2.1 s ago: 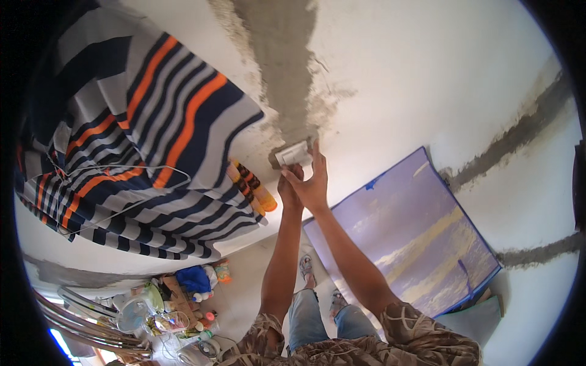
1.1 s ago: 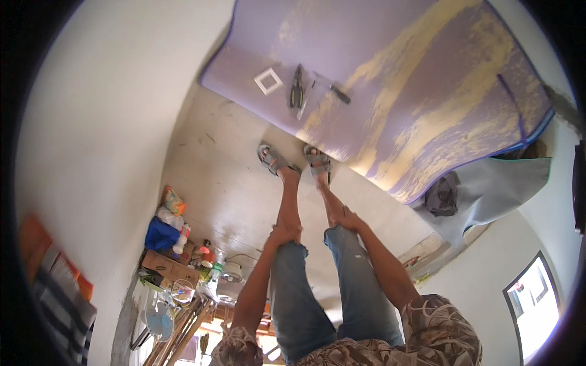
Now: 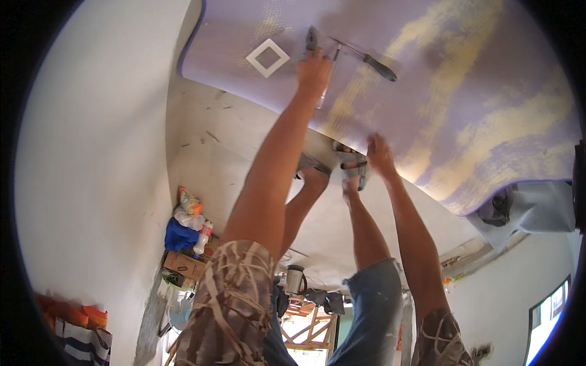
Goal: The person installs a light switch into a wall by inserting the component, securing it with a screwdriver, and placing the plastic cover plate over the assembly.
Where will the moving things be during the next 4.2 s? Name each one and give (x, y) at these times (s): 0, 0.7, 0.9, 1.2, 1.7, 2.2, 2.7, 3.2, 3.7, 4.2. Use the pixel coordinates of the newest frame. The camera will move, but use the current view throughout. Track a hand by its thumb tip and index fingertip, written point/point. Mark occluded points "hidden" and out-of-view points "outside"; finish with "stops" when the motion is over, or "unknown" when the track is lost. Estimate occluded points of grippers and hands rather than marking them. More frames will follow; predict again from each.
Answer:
left hand: (324, 67)/(323, 63) (318, 72)/(312, 68) (325, 73)/(318, 68) (325, 72)/(319, 69) (258, 164)/(264, 163) unknown
right hand: (368, 141)/(368, 139) (386, 230)/(383, 230) (386, 231)/(383, 233) (378, 216)/(376, 219) (398, 276)/(396, 275) unknown

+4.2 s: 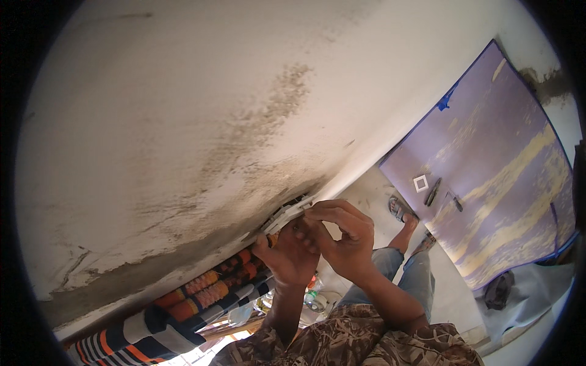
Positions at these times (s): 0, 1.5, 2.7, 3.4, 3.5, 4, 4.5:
white light switch: (286, 216) (287, 210) (272, 208) (272, 208) (272, 208) (272, 208) (287, 206)
left hand: (248, 235)/(297, 209) (259, 223)/(304, 197) (359, 311)/(349, 299) (344, 341)/(348, 336) (348, 341)/(353, 336) (342, 270)/(358, 262) (276, 204)/(315, 196)
right hand: (311, 222)/(309, 214) (307, 209)/(310, 207) (364, 315)/(362, 310) (348, 341)/(347, 336) (360, 340)/(358, 334) (378, 292)/(379, 286) (314, 220)/(316, 213)

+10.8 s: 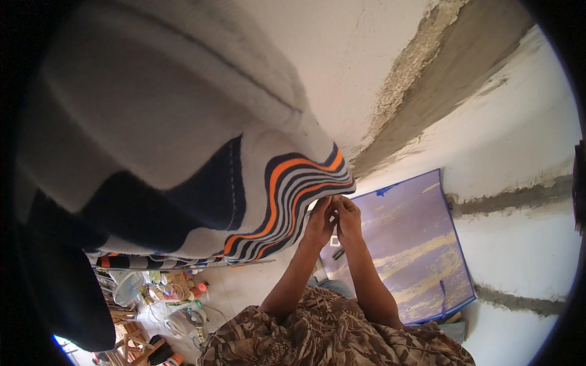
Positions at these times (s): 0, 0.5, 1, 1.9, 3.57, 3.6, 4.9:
left hand: (324, 197)/(333, 194) (326, 196)/(332, 195) (327, 195)/(333, 195) (322, 194)/(330, 194) (319, 194)/(330, 194) (318, 194)/(330, 194) (293, 298)/(291, 283)
right hand: (335, 198)/(331, 197) (335, 197)/(330, 196) (335, 197)/(332, 198) (334, 195)/(330, 196) (331, 196)/(329, 201) (330, 195)/(329, 200) (308, 306)/(305, 312)

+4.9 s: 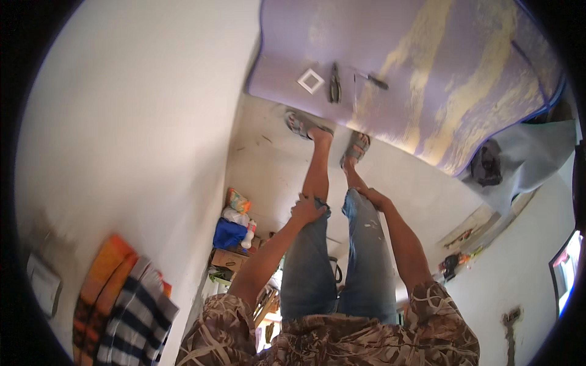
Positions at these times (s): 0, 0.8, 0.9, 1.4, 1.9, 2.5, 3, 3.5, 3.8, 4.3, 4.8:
black-handled screwdriver: (373, 81) (373, 81) (373, 81) (373, 81) (373, 81) (373, 81) (373, 81) (371, 79) (393, 153) (302, 302) (111, 346)
left hand: (324, 210)/(309, 190) (311, 173)/(296, 162) (314, 151)/(305, 144) (332, 133)/(337, 136) (352, 150)/(372, 159) (380, 185)/(386, 176) (307, 195)/(293, 173) (311, 177)/(311, 166) (342, 209)/(337, 205) (203, 226)/(223, 204) (82, 290)/(80, 259)
right hand: (358, 189)/(364, 194) (375, 201)/(365, 202) (389, 208)/(379, 205) (381, 154)/(377, 151) (407, 175)/(384, 159) (406, 169)/(383, 153) (349, 184)/(356, 183) (374, 85)/(378, 75) (391, 157)/(394, 159) (330, 283)/(328, 261) (150, 348)/(119, 336)

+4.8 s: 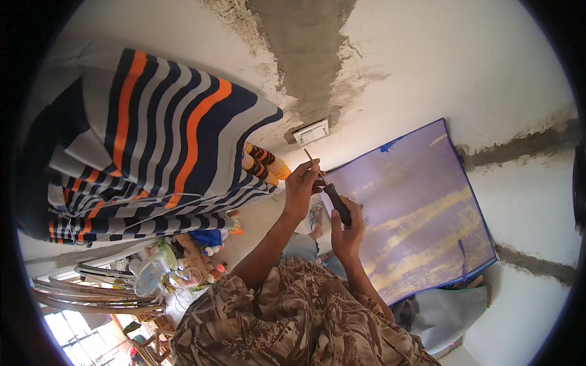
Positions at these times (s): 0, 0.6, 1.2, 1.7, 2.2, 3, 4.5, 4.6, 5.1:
black-handled screwdriver: (332, 194) (327, 190) (324, 189) (319, 190) (325, 188) (323, 188) (323, 189) (328, 190) (328, 190)
left hand: (316, 167)/(319, 162) (314, 164)/(318, 162) (312, 161)/(316, 159) (312, 159)/(319, 159) (313, 156)/(322, 157) (314, 158)/(320, 156) (325, 190)/(330, 186) stops
right hand: (335, 212)/(343, 198) (332, 210)/(339, 197) (328, 208)/(337, 193) (323, 214)/(331, 193) (333, 211)/(339, 194) (332, 208)/(343, 189) (346, 201)/(339, 190) (350, 201)/(335, 195) (336, 203)/(340, 194)

